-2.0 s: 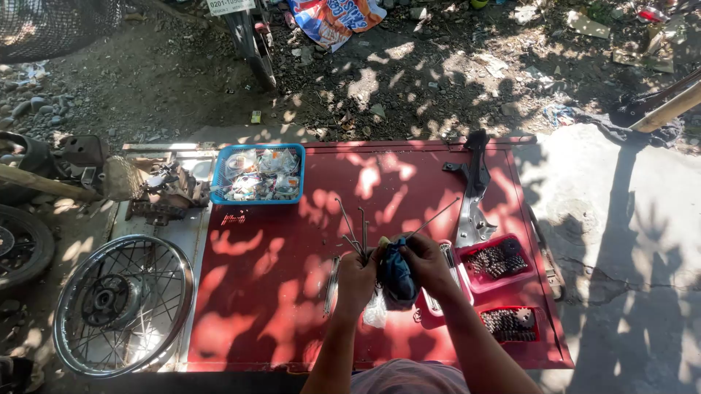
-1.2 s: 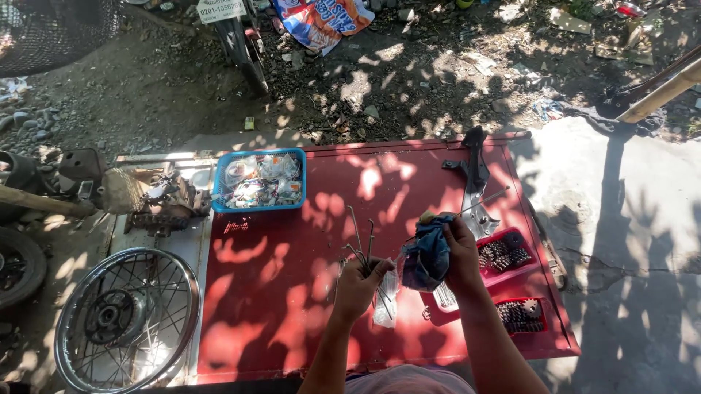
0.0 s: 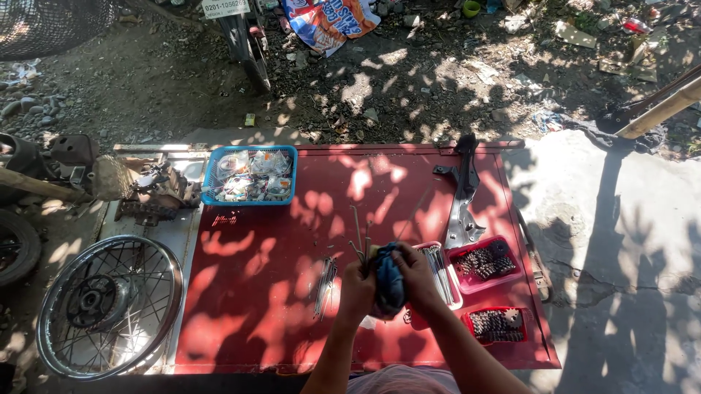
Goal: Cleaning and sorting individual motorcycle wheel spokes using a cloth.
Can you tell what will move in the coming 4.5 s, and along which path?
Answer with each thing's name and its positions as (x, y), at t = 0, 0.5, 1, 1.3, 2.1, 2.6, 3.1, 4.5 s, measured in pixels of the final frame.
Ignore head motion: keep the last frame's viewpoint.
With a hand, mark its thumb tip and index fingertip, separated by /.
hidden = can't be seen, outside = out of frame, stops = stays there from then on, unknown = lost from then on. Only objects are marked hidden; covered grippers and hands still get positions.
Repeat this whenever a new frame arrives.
blue cleaning cloth: (389, 279) (377, 263) (344, 270) (355, 261) (380, 262) (391, 243) (363, 273) (374, 255)
bunch of metal spokes: (363, 252) (331, 246) (297, 246) (292, 246) (331, 248) (331, 248) (324, 245) (295, 248)
single metal spoke: (405, 229) (387, 229) (367, 229) (360, 231) (400, 228) (384, 231) (379, 229) (350, 249)
left hand: (375, 272)/(383, 270) (359, 259)/(355, 274) (325, 255)/(326, 260) (317, 253)/(318, 257) (358, 248)/(358, 265) (350, 245)/(347, 269) (343, 252)/(334, 273) (311, 259)/(312, 267)
right hand: (392, 257)/(386, 249) (391, 238)/(387, 233) (353, 242)/(353, 236) (363, 232)/(363, 226) (394, 237)/(391, 231) (403, 232)/(399, 222) (363, 245)/(361, 239) (398, 233)/(386, 231)

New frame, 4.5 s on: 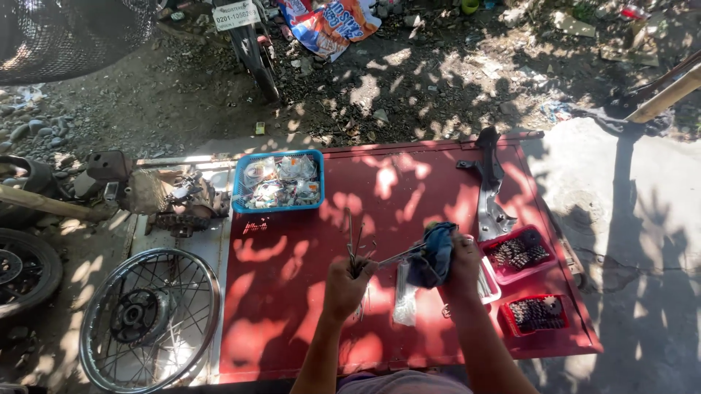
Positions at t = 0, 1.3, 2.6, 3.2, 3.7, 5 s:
blue cleaning cloth: (433, 256) (465, 347) (387, 335) (374, 288) (386, 299) (397, 326)
bunch of metal spokes: (355, 256) (394, 277) (351, 276) (349, 286) (355, 287) (327, 278)
single metal spoke: (410, 253) (407, 267) (373, 269) (363, 265) (381, 263) (384, 258)
left hand: (373, 266)/(374, 274) (434, 273)/(433, 282) (371, 290)/(375, 288) (369, 299)/(373, 294) (370, 301)/(374, 301) (342, 279)/(355, 282)
right hand: (456, 233)/(442, 231) (446, 315)/(447, 318) (375, 312)/(370, 309) (379, 278)/(375, 256) (390, 278)/(381, 269) (396, 282)/(378, 290)

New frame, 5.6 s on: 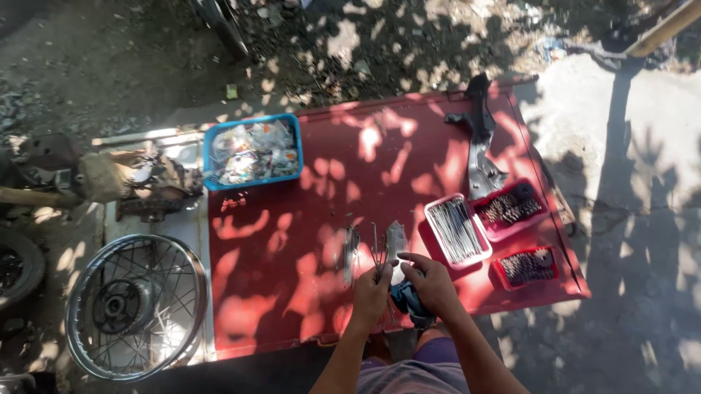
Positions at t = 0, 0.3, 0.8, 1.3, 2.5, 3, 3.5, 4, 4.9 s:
blue cleaning cloth: (410, 301) (431, 291) (456, 290) (448, 274) (410, 253) (438, 230) (437, 214) (428, 220) (422, 251)
bunch of metal spokes: (379, 263) (408, 261) (426, 269) (419, 269) (356, 213) (364, 209) (387, 228) (384, 235) (321, 205)
single metal spoke: (392, 257) (422, 247) (444, 252) hidden hidden hidden hidden hidden hidden
single metal spoke: hidden hidden hidden hidden (396, 200) (390, 208) (419, 225) (414, 235) (371, 221)
left hand: (389, 268)/(398, 265) (420, 260)/(422, 276) (435, 260)/(439, 271) (429, 261)/(431, 268) (366, 212)/(378, 223) (393, 211)/(395, 220) (410, 242)/(396, 259) (401, 247)/(396, 268) (359, 207)/(329, 194)
right hand: (405, 269)/(400, 259) (424, 261)/(420, 255) (451, 266)/(451, 269) (444, 248)/(441, 252) (406, 243)/(405, 245) (462, 205)/(451, 203) (437, 209)/(437, 203) (429, 218)/(428, 215) (417, 229)/(418, 248)

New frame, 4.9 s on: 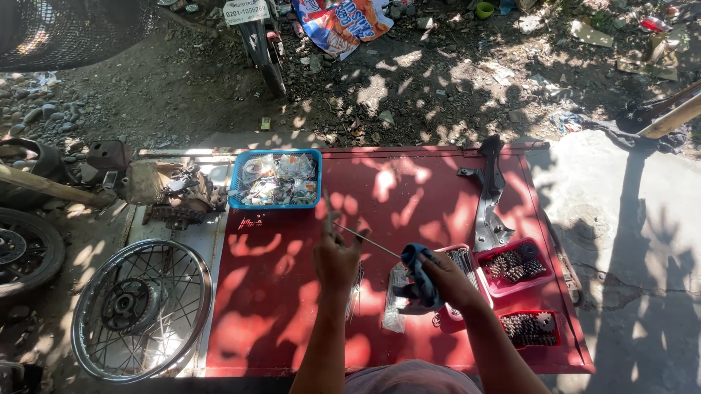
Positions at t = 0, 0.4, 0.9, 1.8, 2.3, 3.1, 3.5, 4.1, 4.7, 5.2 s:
blue cleaning cloth: (418, 279) (403, 278) (410, 271) (430, 265) (446, 253) (411, 263) (418, 263) (429, 269) (418, 269) (387, 272)
bunch of metal spokes: (331, 222) (345, 237) (349, 239) (369, 252) (358, 245) (382, 249) (384, 251) (375, 258) (341, 253) (354, 253)
single metal spoke: (375, 244) (370, 250) (388, 266) (414, 260) (406, 256) (428, 240) (427, 245) (419, 256) (396, 258) (390, 256)
left hand: (366, 229)/(339, 214) (379, 238)/(367, 222) (372, 237)/(376, 253) (395, 277)/(389, 284) (372, 255)/(372, 276) (395, 256)/(391, 273) (398, 257)/(392, 276) (393, 270)/(384, 286) (358, 261)/(355, 279) (364, 267)/(366, 275)
right hand: (416, 258)/(415, 276) (399, 260)/(402, 279) (409, 253)/(410, 270) (441, 240)/(437, 263) (437, 249)/(446, 258) (420, 245)/(415, 250) (437, 244)/(432, 249) (437, 249)/(426, 248) (418, 250)/(411, 250) (404, 254)/(396, 255)

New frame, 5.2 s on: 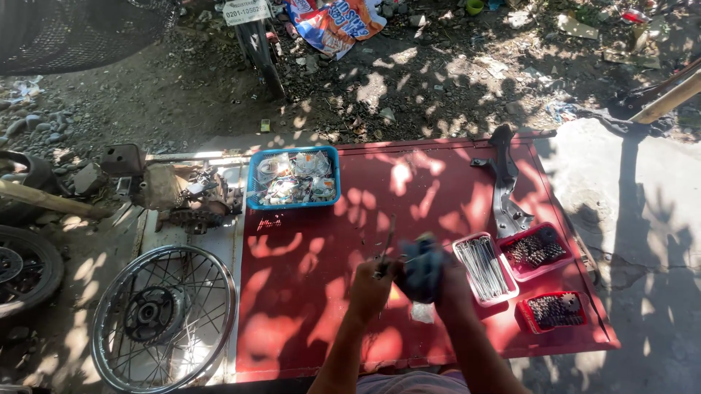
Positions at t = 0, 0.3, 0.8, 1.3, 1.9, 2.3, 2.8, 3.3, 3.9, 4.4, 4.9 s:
blue cleaning cloth: (419, 270) (448, 257) (441, 269) (419, 306) (428, 303) (463, 314) (493, 316) (484, 315) (469, 267) (436, 229) (448, 222)
bunch of metal spokes: (384, 254) (370, 252) (380, 252) (395, 245) (386, 236) (400, 228) (459, 264) (439, 291) (429, 262) (401, 236) (399, 233)
single metal spoke: (422, 254) (427, 249) (428, 253) (413, 234) (399, 227) (419, 221) (473, 262) (466, 270) hidden hidden hidden
left hand: (397, 268)/(399, 276) (392, 260)/(394, 277) (396, 256)/(400, 272) (414, 252)/(418, 260) (407, 241)/(417, 249) (435, 242)/(426, 250) (486, 272)/(482, 275) (462, 291)/(453, 294) (438, 267)/(444, 264) (408, 251)/(417, 256) (405, 245)/(411, 254)
right hand: (435, 251)/(427, 253) (466, 236)/(456, 239) (465, 246)/(453, 252) (409, 272)/(405, 284) (422, 278)/(422, 284) (453, 295)/(449, 289) (480, 287)/(479, 286) (469, 287)/(473, 288) (481, 243)/(470, 245) (440, 226)/(435, 219) (452, 218)/(447, 207)

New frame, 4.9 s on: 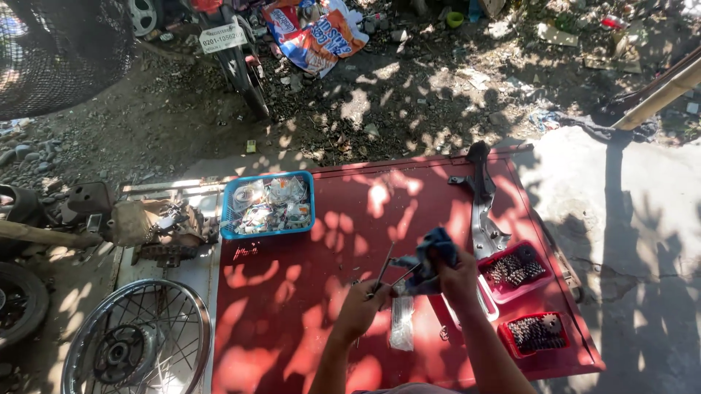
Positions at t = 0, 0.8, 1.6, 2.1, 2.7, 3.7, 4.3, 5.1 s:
blue cleaning cloth: (429, 264) (425, 280) (420, 293) (434, 306) (436, 301) (432, 261) (392, 267) (415, 261)
bunch of metal spokes: (381, 276) (337, 274) (317, 266) (315, 272) (315, 271) (342, 273) (343, 272) (359, 286)
single metal spoke: (407, 273) (389, 285) (371, 280) (369, 280) (376, 278) (393, 262) (381, 271) (391, 265)
left hand: (387, 289)/(394, 296) (346, 278)/(361, 289) (309, 286)/(313, 287) (326, 273)/(339, 279) (329, 276)/(341, 274) (355, 283)/(364, 279) (357, 279)/(368, 275) (373, 283)/(382, 286)
right hand: (434, 259)/(428, 248) (429, 281)/(426, 284) (416, 285)/(418, 293) (425, 282)/(409, 280) (430, 285)/(421, 284) (446, 240)/(436, 245) (410, 252)/(402, 248) (424, 245)/(413, 245)

